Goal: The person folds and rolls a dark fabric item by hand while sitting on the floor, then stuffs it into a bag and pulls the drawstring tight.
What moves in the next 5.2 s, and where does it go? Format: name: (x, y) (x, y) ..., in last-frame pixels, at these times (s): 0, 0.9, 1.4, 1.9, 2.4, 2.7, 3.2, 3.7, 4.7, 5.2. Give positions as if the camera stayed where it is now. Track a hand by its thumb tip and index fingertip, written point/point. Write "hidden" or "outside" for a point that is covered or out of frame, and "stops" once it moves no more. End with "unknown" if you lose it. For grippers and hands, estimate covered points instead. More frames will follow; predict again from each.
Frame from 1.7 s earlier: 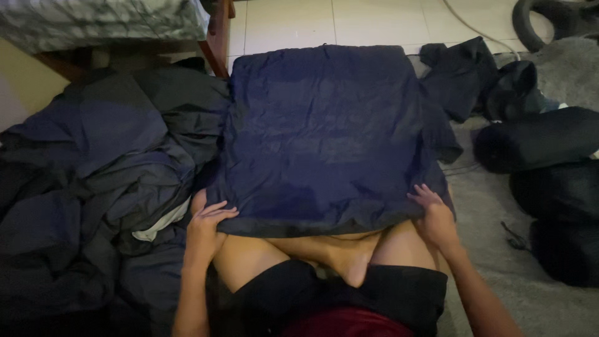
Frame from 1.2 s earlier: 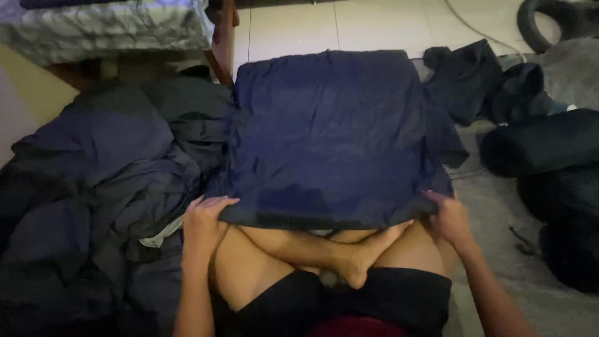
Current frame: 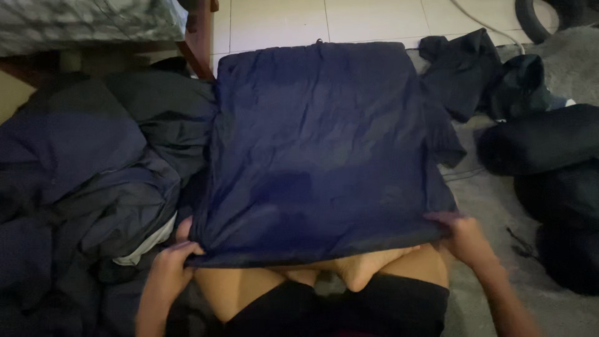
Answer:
dark navy fabric sheet: (323, 154) (319, 105) (316, 119) stops
left hand: (186, 277)/(203, 261) (203, 66)/(191, 43) (273, 147)/(265, 130) (258, 135)/(246, 121) (213, 145)/(208, 147) (248, 151)/(239, 143) (268, 152)/(249, 132) (274, 147)/(250, 128) (274, 106)/(250, 84) (272, 111)/(248, 89)
right hand: (442, 244)/(427, 220) (418, 49)/(425, 20) (363, 134)/(369, 110) (363, 128)/(378, 106) (347, 146)/(352, 121) (346, 144)/(354, 118) (371, 135)/(383, 114) (381, 131)/(395, 112) (312, 109)/(313, 86) (371, 81)/(386, 61)

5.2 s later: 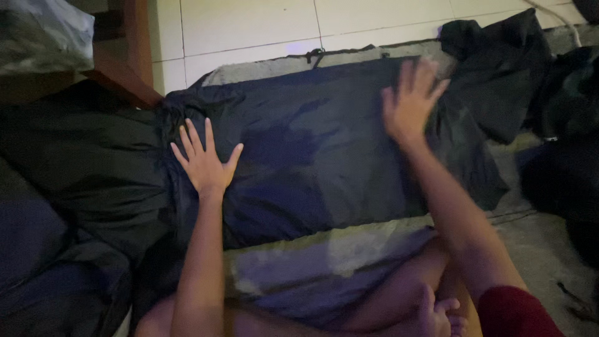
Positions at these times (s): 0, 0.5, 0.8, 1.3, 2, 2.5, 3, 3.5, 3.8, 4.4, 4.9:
dark navy fabric sheet: (299, 152) (299, 152) (299, 152) (299, 152) (303, 152) (306, 151) (361, 152) (307, 140) (294, 154) (295, 164) (294, 175)
left hand: (245, 147)/(207, 118) (245, 147)/(209, 119) (256, 189)/(236, 167) (286, 217)/(267, 192) (298, 225)/(260, 181) (297, 221)/(263, 185) (301, 202)/(266, 178) (247, 192)/(251, 180) (273, 198)/(246, 187) (261, 191)/(258, 195) (298, 216)/(265, 191)
right hand: (377, 94)/(398, 64) (378, 115)/(388, 85) (353, 180)/(352, 146) (357, 201)/(365, 173) (406, 178)/(434, 185) (424, 169)/(449, 171) (523, 174)/(529, 156) (293, 206)/(267, 194) (272, 251)/(263, 238) (337, 179)/(371, 162) (353, 158)/(377, 150)

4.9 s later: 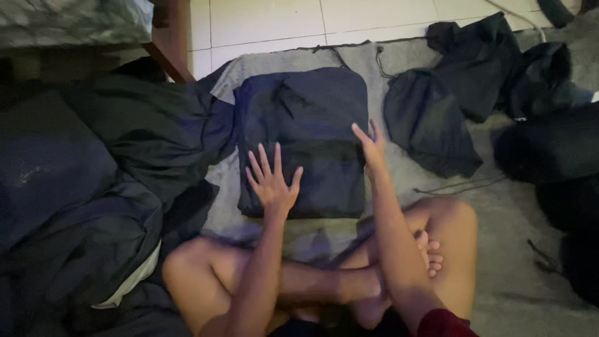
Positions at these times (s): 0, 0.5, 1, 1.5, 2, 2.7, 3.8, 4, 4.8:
dark navy fabric sheet: (301, 143) (298, 144) (289, 140) (297, 141) stops
left hand: (303, 170)/(277, 148) (366, 83)/(353, 73) (351, 59)/(351, 67) unknown
right hand: (350, 125)/(371, 124) (327, 144)/(354, 121) (320, 163)/(354, 138) (329, 160)/(347, 149) (330, 135)/(353, 112) (253, 97)/(256, 94) (328, 144)/(352, 126) (327, 140)/(353, 131) (292, 124)/(297, 96)

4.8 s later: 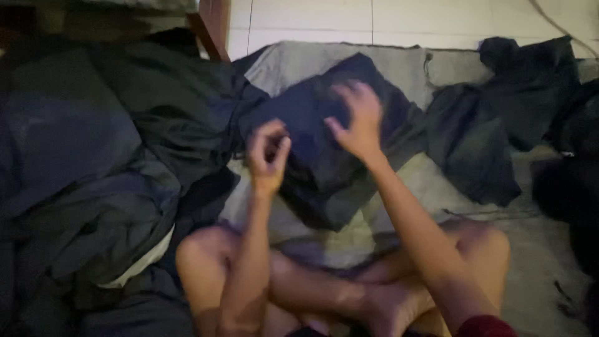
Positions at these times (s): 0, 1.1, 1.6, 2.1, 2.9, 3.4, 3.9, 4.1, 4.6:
dark navy fabric sheet: (332, 140) (339, 127) (351, 129) (344, 134) stops
left hand: (299, 145)/(290, 134) (314, 164)/(289, 156) (364, 191)/(336, 148) (402, 158)/(402, 138) (373, 182)/(397, 166) (397, 205)/(390, 168) (393, 215)/(389, 197) (393, 215)/(392, 192) (371, 198)/(366, 168)
right hand: (331, 124)/(343, 94) (373, 155)/(393, 152) (402, 138)/(412, 137) (384, 151)/(398, 134) (388, 160)/(398, 154) (392, 169)/(405, 144) (387, 141)/(406, 116) (376, 142)/(386, 118) (455, 160)/(461, 143)

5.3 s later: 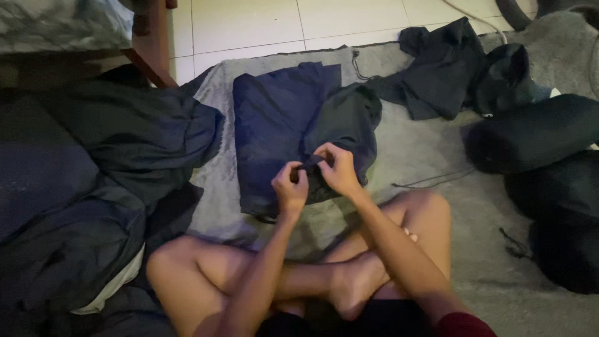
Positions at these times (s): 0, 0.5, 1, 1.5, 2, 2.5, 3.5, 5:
dark drawstring bag: (346, 129) (347, 155) (381, 123) (434, 71) (389, 96) stops
left hand: (304, 174)/(305, 168) (313, 138)/(315, 125) (356, 112)/(364, 93) (390, 69)/(400, 65) (341, 187)/(342, 162) (292, 205)/(294, 186) (269, 219)/(280, 182) (292, 190)/(291, 178)
right hand: (321, 167)/(315, 160) (381, 136)/(370, 133) (417, 128)/(430, 103) (483, 82)/(496, 72) (394, 139)/(403, 118) (322, 209)/(310, 179) (319, 184)/(315, 176) (320, 188)/(316, 183)

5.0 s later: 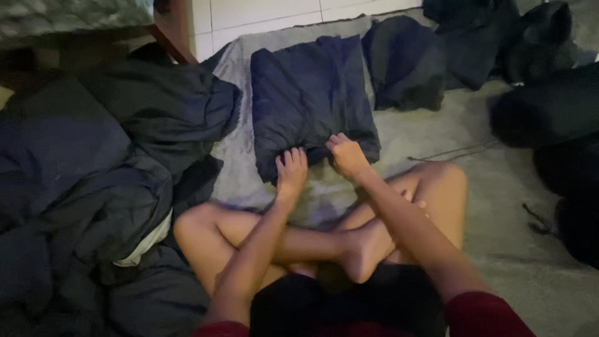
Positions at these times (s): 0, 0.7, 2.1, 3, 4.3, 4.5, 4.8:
left hand: (304, 159)/(304, 147) (302, 168)/(298, 161) (317, 167)/(298, 152) (315, 183)/(303, 145) (309, 166)/(298, 144) (303, 183)/(297, 140) (307, 171)/(298, 144)
right hand: (331, 156)/(328, 152) (334, 163)/(337, 155) (320, 140)/(331, 153) (310, 164)/(322, 144) (311, 164)/(319, 151) (311, 162)/(319, 150) (322, 171)/(320, 136)

